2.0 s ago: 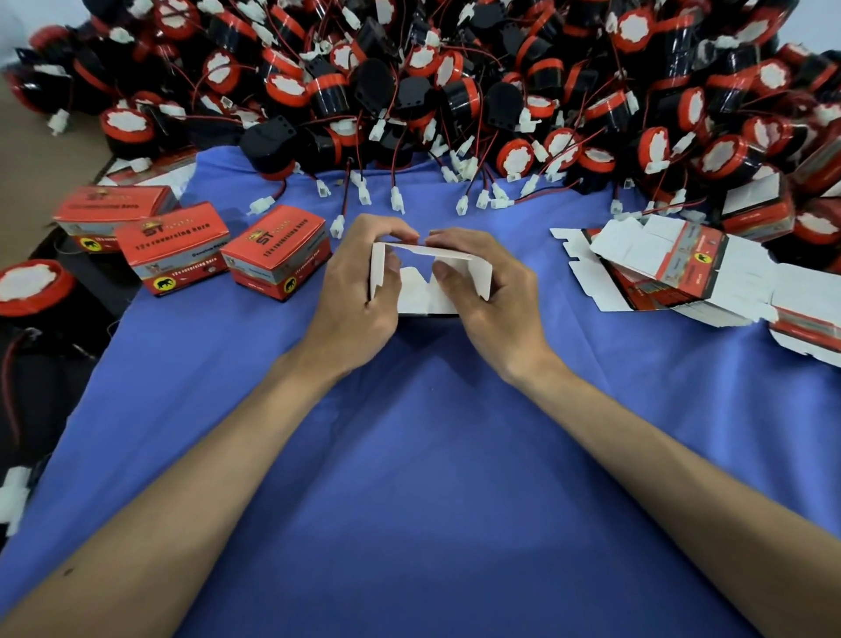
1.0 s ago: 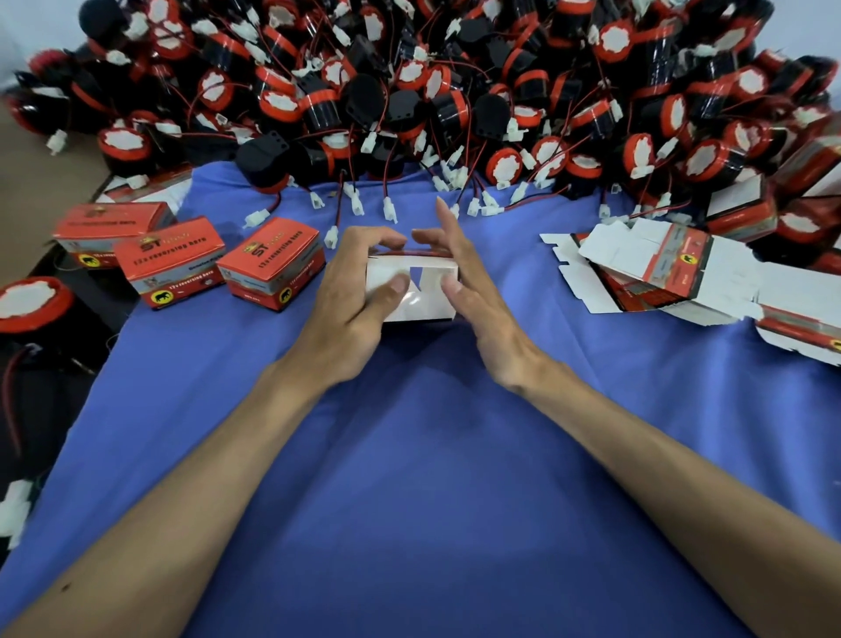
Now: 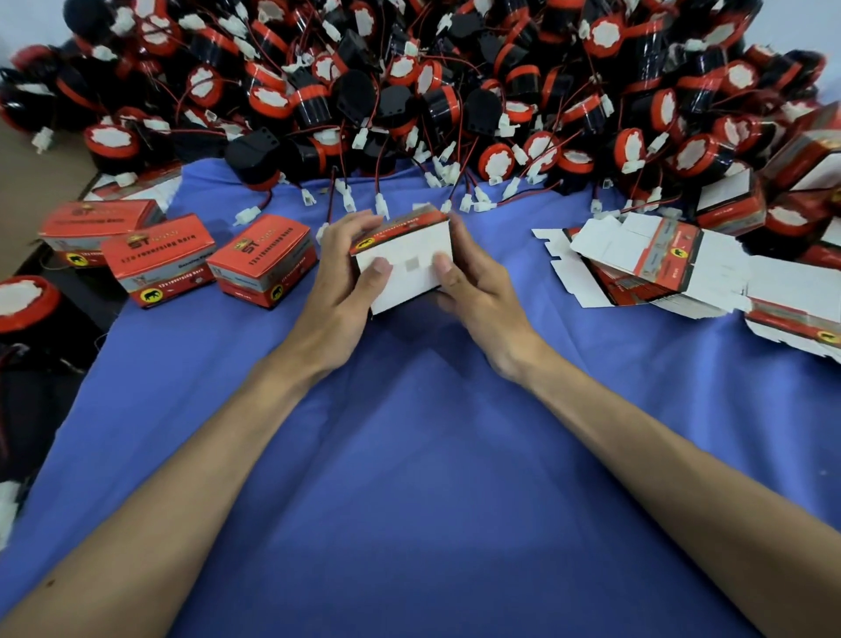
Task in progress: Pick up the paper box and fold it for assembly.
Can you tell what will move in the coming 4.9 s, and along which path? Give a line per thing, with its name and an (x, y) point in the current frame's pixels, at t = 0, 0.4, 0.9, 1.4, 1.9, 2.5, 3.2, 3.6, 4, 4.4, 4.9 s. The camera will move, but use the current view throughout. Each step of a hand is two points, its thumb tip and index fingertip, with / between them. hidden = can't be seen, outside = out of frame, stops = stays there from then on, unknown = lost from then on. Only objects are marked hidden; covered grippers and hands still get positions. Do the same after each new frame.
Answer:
red and white paper box: (405, 260) (410, 260) (398, 255) (399, 256) (398, 255) (410, 257) (410, 256) (411, 264) (376, 241) (378, 246) (398, 248)
left hand: (387, 259)/(385, 220) (392, 265)/(387, 218) (378, 240)/(357, 204) (386, 256)/(375, 204) (395, 260)/(383, 215) (402, 265)/(392, 218) (395, 263)/(388, 208) (395, 267)/(392, 216) (373, 267)/(340, 200) (387, 247)/(362, 249) (381, 267)/(312, 193)
right hand: (433, 258)/(432, 213) (442, 252)/(421, 238) (439, 242)/(424, 217) (417, 262)/(423, 215) (417, 263)/(419, 275) (417, 262)/(457, 224) (419, 264)/(433, 213) (423, 265)/(438, 226) (407, 268)/(420, 232) (417, 254)/(444, 236) (435, 277)/(440, 225)

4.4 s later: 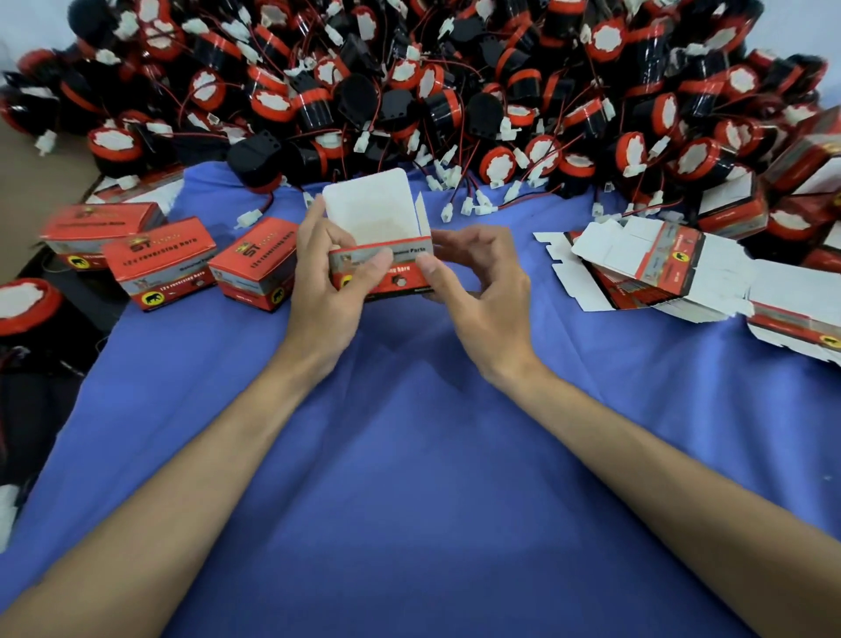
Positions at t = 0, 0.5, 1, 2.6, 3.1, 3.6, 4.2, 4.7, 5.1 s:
red and white paper box: (380, 250) (400, 250) (414, 282) (417, 278) (417, 284) (383, 258) (390, 267) (411, 277) (410, 266)
left hand: (389, 251)/(364, 253) (382, 272)/(314, 197) (382, 272)/(378, 230) (401, 280)/(383, 228) (408, 279)/(390, 231) (386, 261)/(376, 236) (391, 255)/(374, 239) (387, 272)/(388, 227) (393, 273)/(393, 248)
right hand: (419, 258)/(446, 240) (437, 282)/(442, 230) (418, 295)/(423, 235) unknown

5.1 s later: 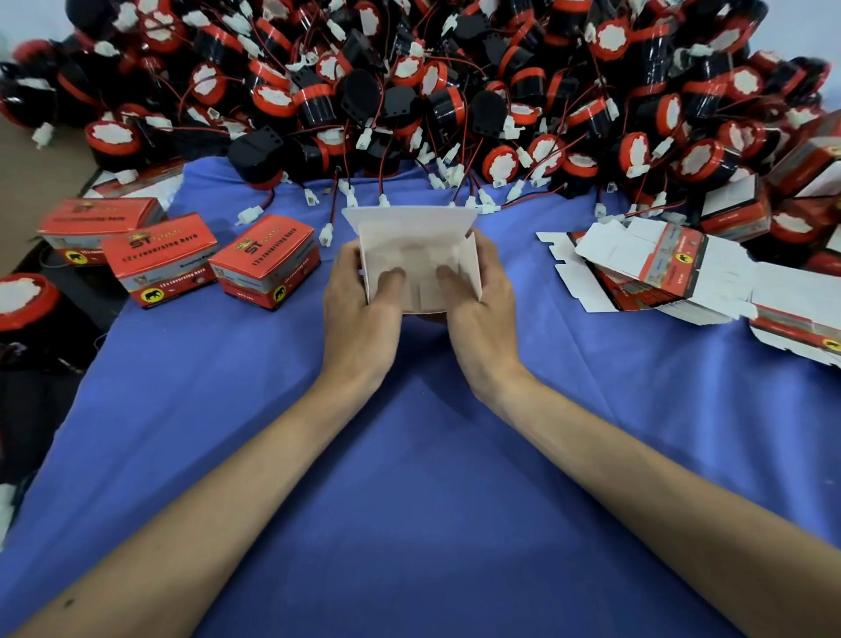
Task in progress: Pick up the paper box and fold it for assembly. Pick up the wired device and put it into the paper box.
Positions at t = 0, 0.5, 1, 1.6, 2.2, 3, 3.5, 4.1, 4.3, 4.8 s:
red and white paper box: (418, 264) (404, 263) (390, 246) (399, 233) stops
black and red wired horn: (489, 112) (489, 112) (485, 134) (486, 261) (435, 296) (352, 247) (380, 259) (381, 263) (386, 259) (382, 243)
left hand: (396, 271)/(396, 246) (397, 239)/(373, 226) (427, 276)/(367, 188) (434, 297)/(430, 237) (482, 322)/(432, 272) (338, 240)/(347, 230) (370, 250)/(366, 232) (424, 275)/(389, 214) (425, 272)/(384, 211) (421, 264)/(310, 163)
right hand: (442, 266)/(443, 228) (505, 194)/(433, 236) (457, 230)/(470, 228) (539, 134)/(521, 151) (468, 103)/(463, 101) (379, 321)/(390, 310) (408, 231)/(412, 219) (391, 266)/(363, 212) (380, 300)/(355, 202) (373, 302)/(352, 171)

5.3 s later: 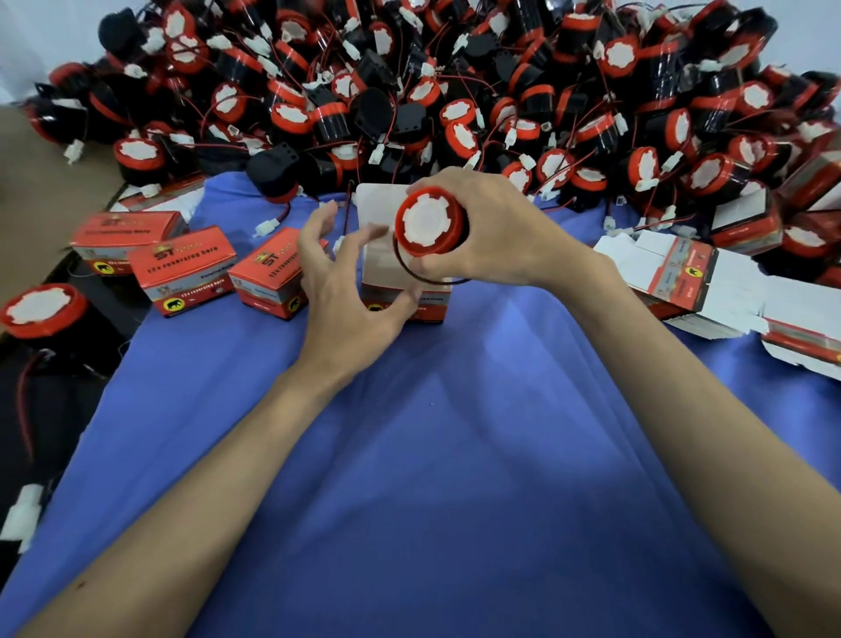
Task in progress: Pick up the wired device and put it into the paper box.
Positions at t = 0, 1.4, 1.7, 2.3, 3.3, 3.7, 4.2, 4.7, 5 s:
red and white paper box: (403, 274) (412, 263) (413, 266) (418, 265) (410, 268) (429, 272) (423, 267) (389, 255) (397, 258)
black and red wired horn: (430, 224) (411, 266) (418, 266) (421, 274) (416, 278) (432, 283) (430, 277) (447, 278) (445, 318)
left hand: (417, 287)/(385, 230) (419, 295)/(380, 257) (419, 295)/(384, 261) (445, 310)/(399, 256) (428, 313)/(394, 242) (430, 319)/(405, 269) (422, 315)/(396, 272) (421, 304)/(376, 252) (419, 305)/(379, 246)
right hand: (405, 254)/(410, 205) (437, 262)/(405, 237) (449, 278)/(435, 255) (459, 309)/(437, 262) (467, 303)/(443, 273) (434, 299)/(453, 268) (402, 292)/(432, 257) (454, 278)/(451, 232) (449, 272)/(424, 271)

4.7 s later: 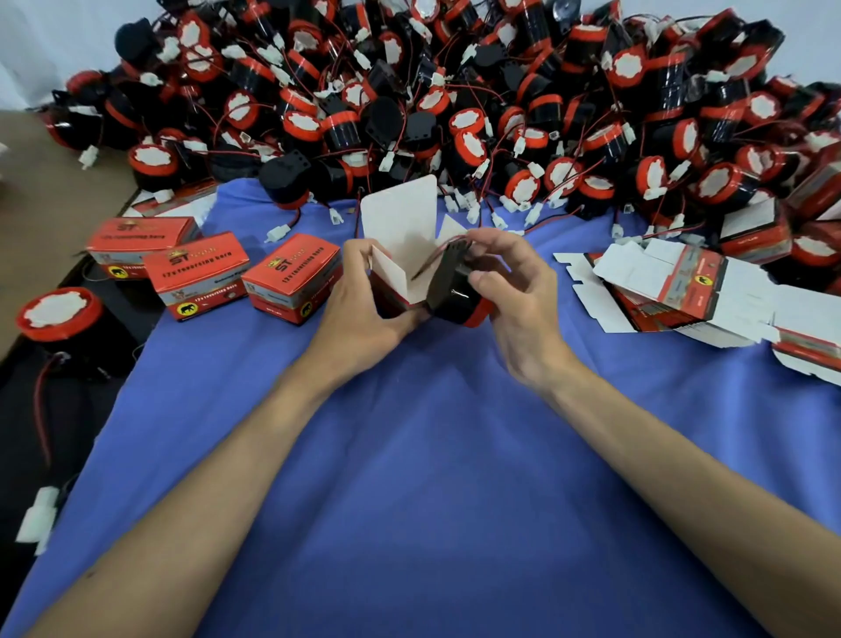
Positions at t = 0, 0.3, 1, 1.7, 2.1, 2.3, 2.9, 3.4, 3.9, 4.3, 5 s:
red and white paper box: (406, 263) (413, 266) (427, 248) (427, 248) (461, 262) (452, 258) (466, 274) (473, 267) stops
black and red wired horn: (460, 285) (458, 325) (497, 262) (449, 311) (461, 323) (436, 302) (420, 275) (399, 268) (413, 282) (446, 278) (446, 309)
left hand: (433, 312)/(389, 260) (431, 312)/(392, 253) (428, 293)/(372, 209) (485, 334)/(447, 247) (502, 348)/(458, 261) (474, 324)/(411, 248) (463, 304)/(382, 238) (444, 286)/(358, 234) (426, 320)/(394, 235) (460, 329)/(437, 256) (492, 319)/(438, 272)
right hand: (468, 286)/(465, 241) (462, 280)/(436, 278) (464, 250)/(492, 214) (494, 288)/(470, 230) (479, 327)/(447, 303) (475, 317)/(447, 296) (491, 300)/(456, 256) (463, 321)/(461, 256) (441, 329)/(445, 307) (461, 304)/(471, 304) (439, 324)/(439, 245)

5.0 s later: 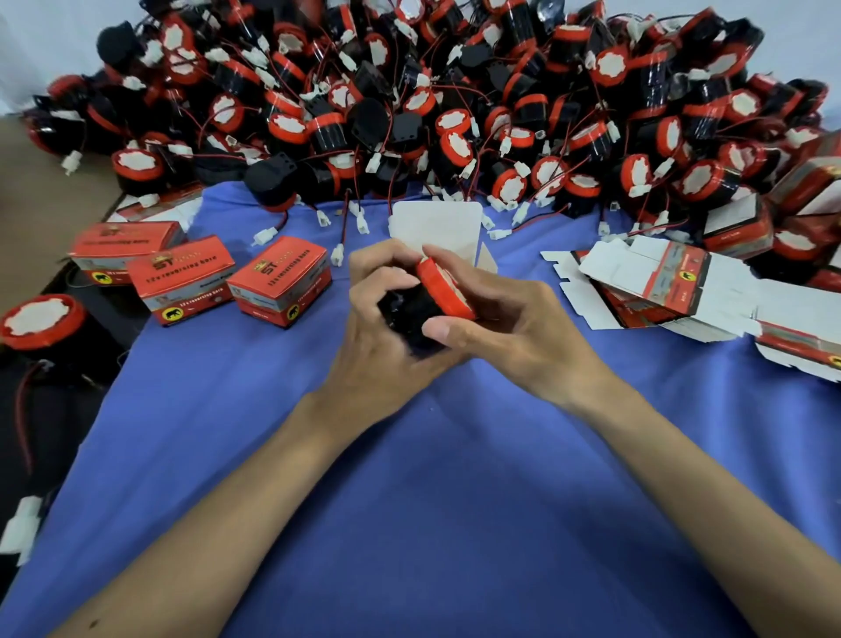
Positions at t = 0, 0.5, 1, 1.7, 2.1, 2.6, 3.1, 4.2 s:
red and white paper box: (440, 250) (436, 294) (426, 283) (436, 281) (434, 281) (435, 280) (437, 293) (437, 316)
black and red wired horn: (426, 308) (430, 249) (427, 278) (434, 292) (434, 292) (434, 292) (434, 292) hidden
left hand: (476, 317)/(420, 272) (444, 321)/(398, 255) (454, 321)/(397, 262) (447, 322)/(397, 266) (440, 319)/(395, 266) (437, 311)/(414, 242) (422, 289)/(436, 281) (421, 293)/(427, 269)
right hand: (422, 323)/(420, 245) (430, 264)/(432, 210) (419, 286)/(428, 247) (477, 279)/(468, 251) (472, 297)/(473, 298) (486, 302)/(485, 245) (466, 299)/(453, 261) (463, 295)/(454, 270)

